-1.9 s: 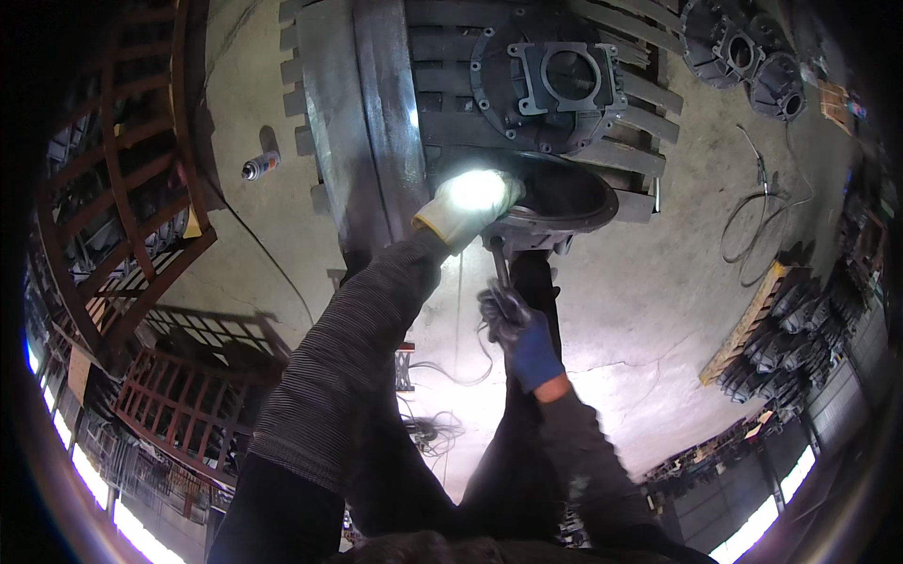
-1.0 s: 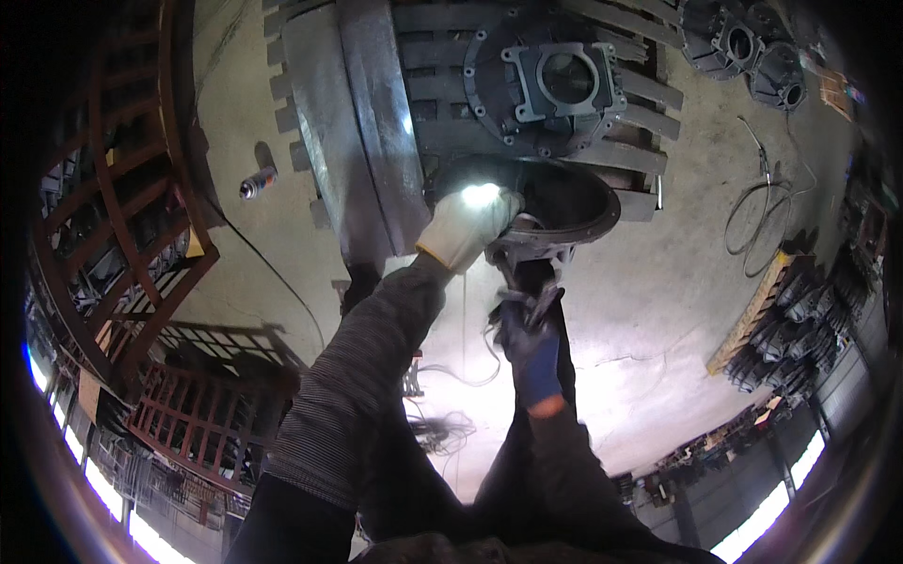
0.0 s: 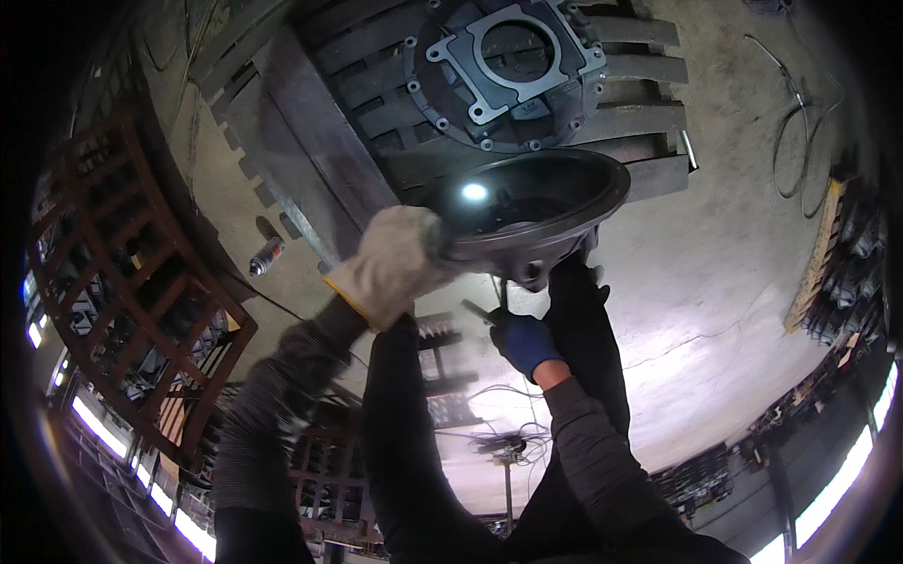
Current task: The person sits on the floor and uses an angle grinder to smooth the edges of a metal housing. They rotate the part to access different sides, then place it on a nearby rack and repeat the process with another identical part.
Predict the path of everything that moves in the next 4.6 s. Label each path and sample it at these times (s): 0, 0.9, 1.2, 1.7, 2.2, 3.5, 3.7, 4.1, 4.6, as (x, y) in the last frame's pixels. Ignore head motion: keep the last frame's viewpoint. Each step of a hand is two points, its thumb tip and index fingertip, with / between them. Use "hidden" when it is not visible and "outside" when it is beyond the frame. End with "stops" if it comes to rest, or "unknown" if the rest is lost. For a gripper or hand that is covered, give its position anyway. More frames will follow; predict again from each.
metal T-handle wrench: (501, 306) (502, 310) (557, 344) (628, 365) (573, 335) (673, 363) (601, 290) (634, 331) (713, 201)
left hand: (462, 261)/(436, 236) (539, 262)/(506, 240) (519, 215)/(499, 209) (488, 235)/(472, 231) (518, 268)/(504, 269) (526, 241)/(502, 238) (513, 242)/(496, 235) (539, 274)/(518, 271) (522, 268)/(497, 272)
right hand: (492, 329)/(492, 320) (490, 332)/(492, 329) (530, 360)/(522, 338) (600, 319)/(606, 285) (593, 309)/(580, 287) (592, 280)/(585, 267) (581, 273)/(576, 261) (582, 289)/(577, 283) (695, 202)/(678, 197)

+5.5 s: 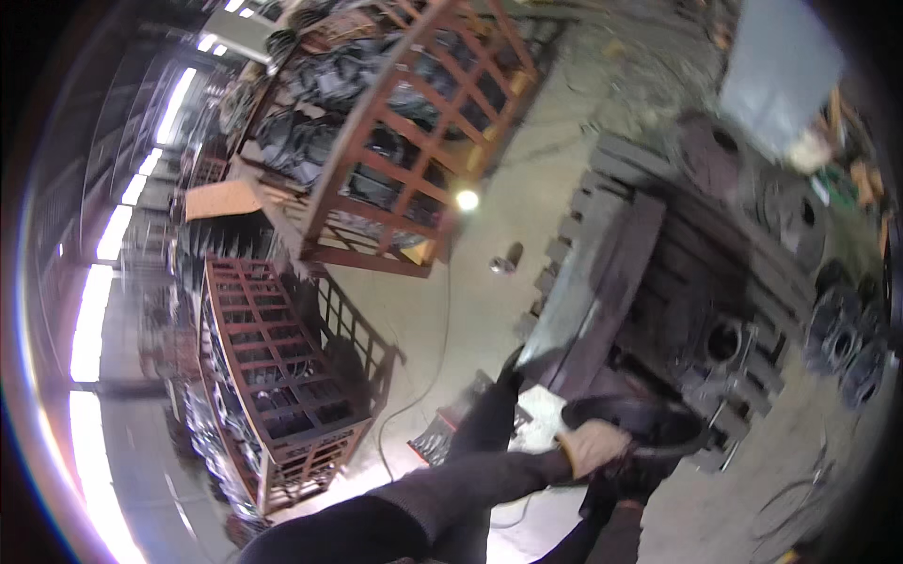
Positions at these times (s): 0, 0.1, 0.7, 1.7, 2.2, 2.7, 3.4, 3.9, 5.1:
dark cast metal bell housing: (635, 430) (630, 438) (272, 382) (200, 193) (232, 175) (275, 185) (310, 149) (333, 163) (331, 154)
left hand: (629, 448)/(630, 440) (612, 460)/(616, 451) (234, 422)/(260, 410) (192, 207)/(204, 205) (223, 166)/(233, 157) (237, 158)/(247, 159) (293, 140)/(303, 142) (322, 163)/(330, 161) (314, 148)/(323, 150)
right hand: (644, 438)/(636, 434) (641, 445)/(634, 440) (315, 384)/(325, 377) (222, 174)/(220, 181) (243, 199)/(256, 199) (331, 220)/(339, 221) (351, 143)/(357, 139) (362, 149)/(369, 151) (369, 145)/(380, 150)

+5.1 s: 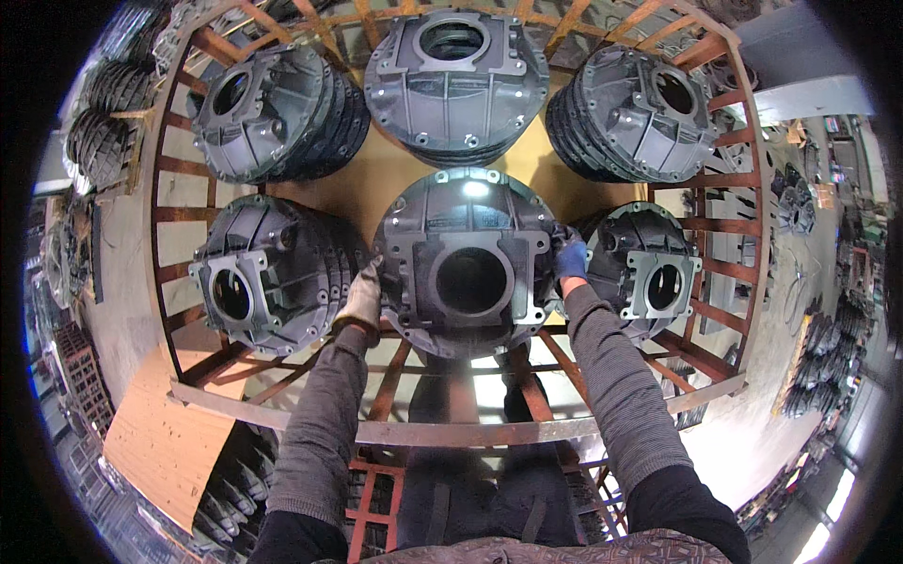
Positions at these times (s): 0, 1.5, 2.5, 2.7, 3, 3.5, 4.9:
dark cast metal bell housing: (468, 262) (501, 275) (501, 275) hidden hidden hidden hidden
dark cast metal bell housing: (760, 254) (760, 254) (760, 254) (760, 254) (760, 254) (745, 252) (722, 286)
left hand: (375, 266)/(381, 259) (796, 497)/(783, 499) (815, 341)/(814, 341) (811, 315)/(808, 321) (771, 334)/(771, 337) (747, 354)/(747, 361) (760, 328)/(758, 323)
right hand: (553, 224)/(556, 224) (626, 477)/(626, 469) (747, 424)/(742, 424) (769, 381)/(766, 380) (762, 307)/(761, 298) (750, 264)/(748, 261) (734, 344)/(734, 345)

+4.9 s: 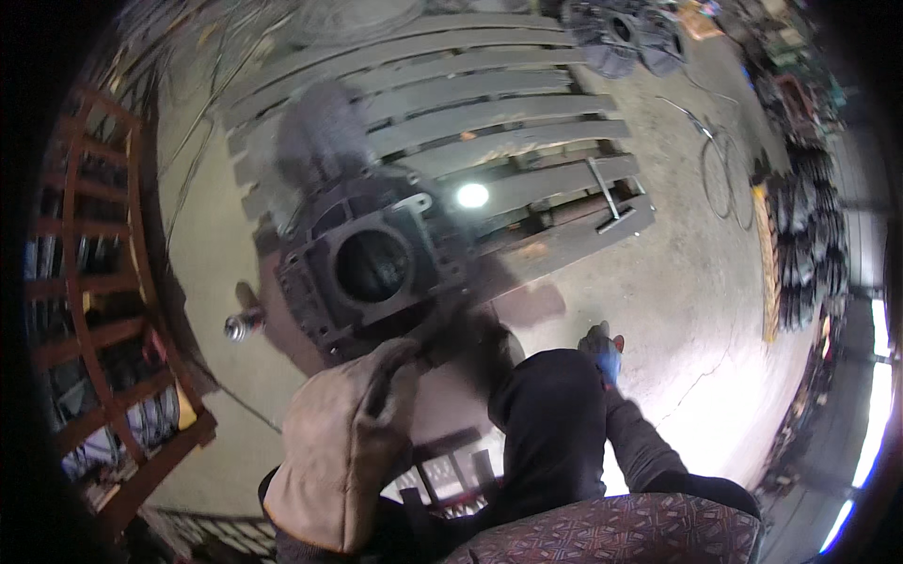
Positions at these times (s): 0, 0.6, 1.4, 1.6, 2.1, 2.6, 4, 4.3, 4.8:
corded angle grinder: hidden (589, 364) (666, 523) (670, 520) (719, 405) (529, 350) (458, 371) stops
left hand: (404, 379)/(405, 356) (475, 479)/(476, 454) (663, 524)/(661, 506) (658, 510)/(665, 489) (313, 525)/(322, 511) (380, 300)/(380, 276) (383, 318)/(377, 301) (409, 308)/(398, 298) (391, 309)/(386, 289)
right hand: (583, 336)/(590, 334) (568, 371)/(572, 371) (643, 492)/(643, 456) (628, 491)/(644, 466) (693, 395)/(708, 370) (524, 374)/(537, 349) (479, 398)/(481, 354) (477, 404)/(481, 361) (476, 406)/(483, 363)

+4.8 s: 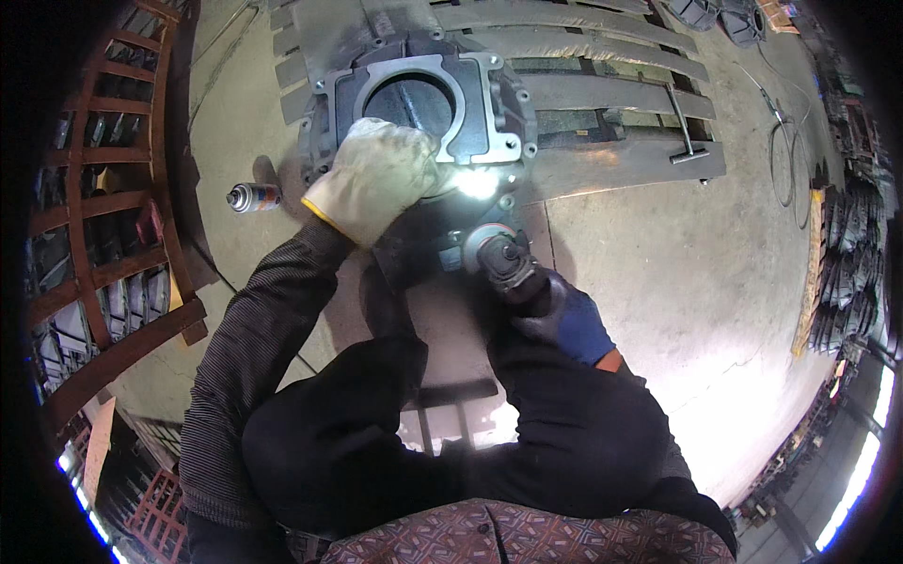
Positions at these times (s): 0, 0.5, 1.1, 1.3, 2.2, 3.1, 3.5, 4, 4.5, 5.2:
left hand: (426, 173)/(425, 152) (403, 191)/(401, 169) (413, 176)/(421, 155) (418, 174)/(428, 151) (430, 172)/(457, 155) (428, 174)/(448, 151) (421, 170)/(437, 149) (420, 163)/(427, 147) (425, 171)/(451, 158) (413, 182)/(417, 165)
right hand: (511, 320)/(528, 269) (511, 311)/(528, 265) (509, 318)/(532, 270) (507, 311)/(529, 264) (508, 301)/(530, 256) (509, 305)/(528, 260) (520, 316)/(542, 273) (506, 309)/(523, 261) (526, 312)/(542, 274) (506, 313)/(522, 270)

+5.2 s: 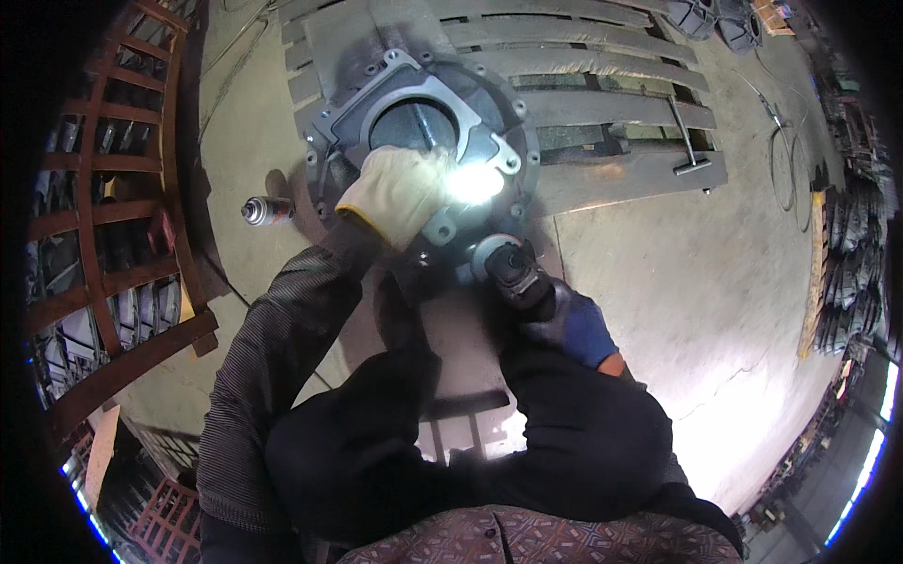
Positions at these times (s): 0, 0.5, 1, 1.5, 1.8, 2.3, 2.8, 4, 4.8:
corded angle grinder: (515, 275) (539, 271) (525, 277) (502, 279) (497, 279) (515, 282) (526, 276) (530, 272) (512, 269)
left hand: (430, 198)/(434, 180) (444, 191)/(443, 159) (426, 197)/(427, 181) (432, 212)/(417, 190) (428, 207)/(418, 194) (429, 191)/(428, 168) (425, 192)/(426, 172) (427, 199)/(439, 165) (420, 201)/(425, 174)

